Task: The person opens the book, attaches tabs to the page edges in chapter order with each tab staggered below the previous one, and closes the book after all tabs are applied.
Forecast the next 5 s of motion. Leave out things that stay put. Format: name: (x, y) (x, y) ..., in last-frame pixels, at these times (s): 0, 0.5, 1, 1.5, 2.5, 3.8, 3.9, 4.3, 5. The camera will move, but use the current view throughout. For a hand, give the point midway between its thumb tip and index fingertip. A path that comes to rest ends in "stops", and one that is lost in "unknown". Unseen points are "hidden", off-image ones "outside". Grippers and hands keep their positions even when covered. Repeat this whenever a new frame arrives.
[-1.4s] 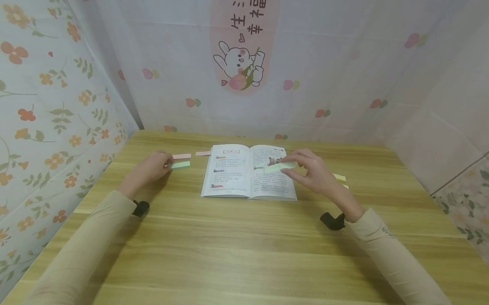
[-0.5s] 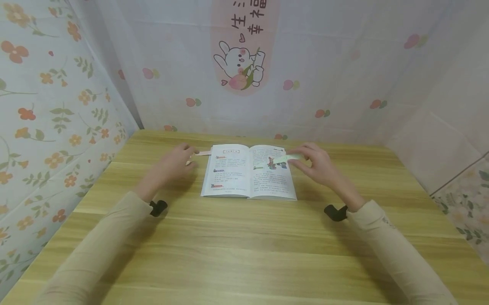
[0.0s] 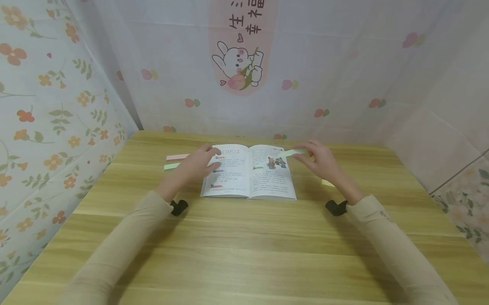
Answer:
light green sticky tab: (293, 152) (296, 150) (294, 149) (293, 151) (292, 158) (296, 161) (296, 161) (295, 162) (291, 163)
left hand: (222, 160) (241, 167) (254, 171) (262, 173) (274, 173) (284, 171) stops
right hand: (297, 153) (300, 150) (299, 150) (297, 151) (298, 159) (299, 163) (299, 163) (299, 164) (294, 160)

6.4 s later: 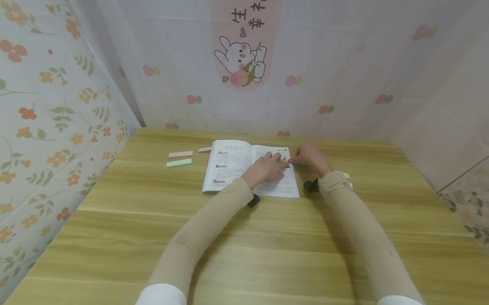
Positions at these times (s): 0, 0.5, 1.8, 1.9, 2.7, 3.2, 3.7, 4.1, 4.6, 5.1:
left hand: (289, 168) (288, 169) (267, 166) (265, 166) (253, 170) (243, 174) (238, 181) unknown
right hand: (295, 164) (295, 163) (285, 158) (285, 159) (281, 172) (282, 182) (285, 186) (285, 185) (283, 189) (282, 195)

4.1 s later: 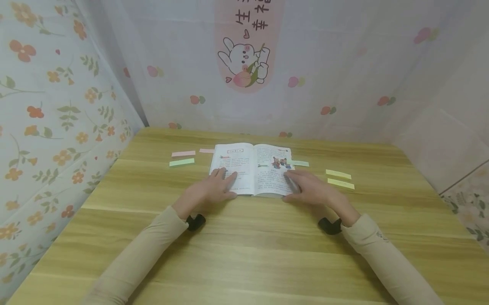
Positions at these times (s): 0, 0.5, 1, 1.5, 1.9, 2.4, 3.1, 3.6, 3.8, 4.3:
right hand: (287, 186) (285, 189) (284, 195) (279, 188) (279, 182) (284, 176) (286, 172) (285, 171) (284, 172) (283, 167)

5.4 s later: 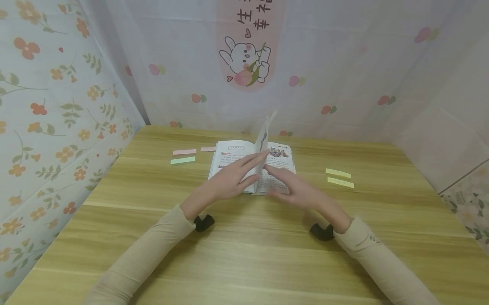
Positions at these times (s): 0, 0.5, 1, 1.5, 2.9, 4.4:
left hand: (267, 164) (260, 164) (255, 166) (249, 167) (245, 181) (245, 186)
right hand: (268, 180) (265, 185) (265, 188) (264, 193) (266, 196) (273, 192)

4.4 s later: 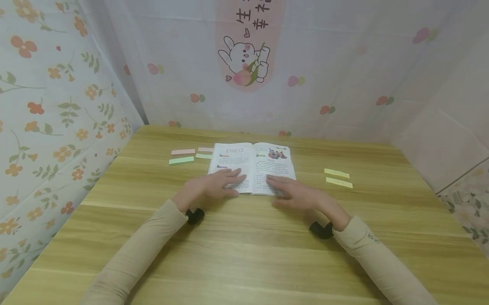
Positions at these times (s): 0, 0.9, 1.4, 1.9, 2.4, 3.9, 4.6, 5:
yellow sticky tab pad: (337, 173) (337, 173) (337, 173) (337, 173) (337, 173) (334, 172) (332, 164) (327, 159)
right hand: (272, 192) (274, 189) (292, 172) (311, 165) (330, 164) (339, 176) (337, 167) (333, 161)

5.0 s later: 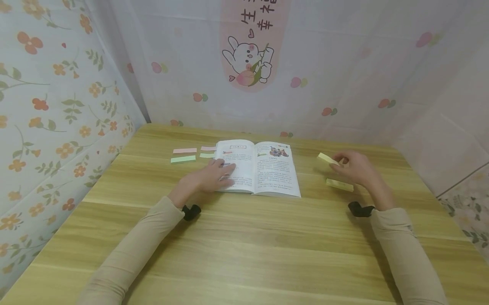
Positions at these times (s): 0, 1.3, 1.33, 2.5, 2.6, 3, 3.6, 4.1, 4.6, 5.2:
yellow sticky tab pad: (329, 160) (301, 158) (300, 158) (274, 174) (272, 174) (270, 176) (268, 172) (268, 173) (266, 174) (262, 169)
left hand: (236, 173) (247, 162) (248, 162) (267, 175) (268, 176) (268, 178) (265, 176) (264, 176) (263, 176) (254, 167)
right hand: (335, 163) (308, 161) (307, 162) (279, 178) (278, 178) (277, 180) (282, 176) (280, 176) (280, 176) (282, 172)

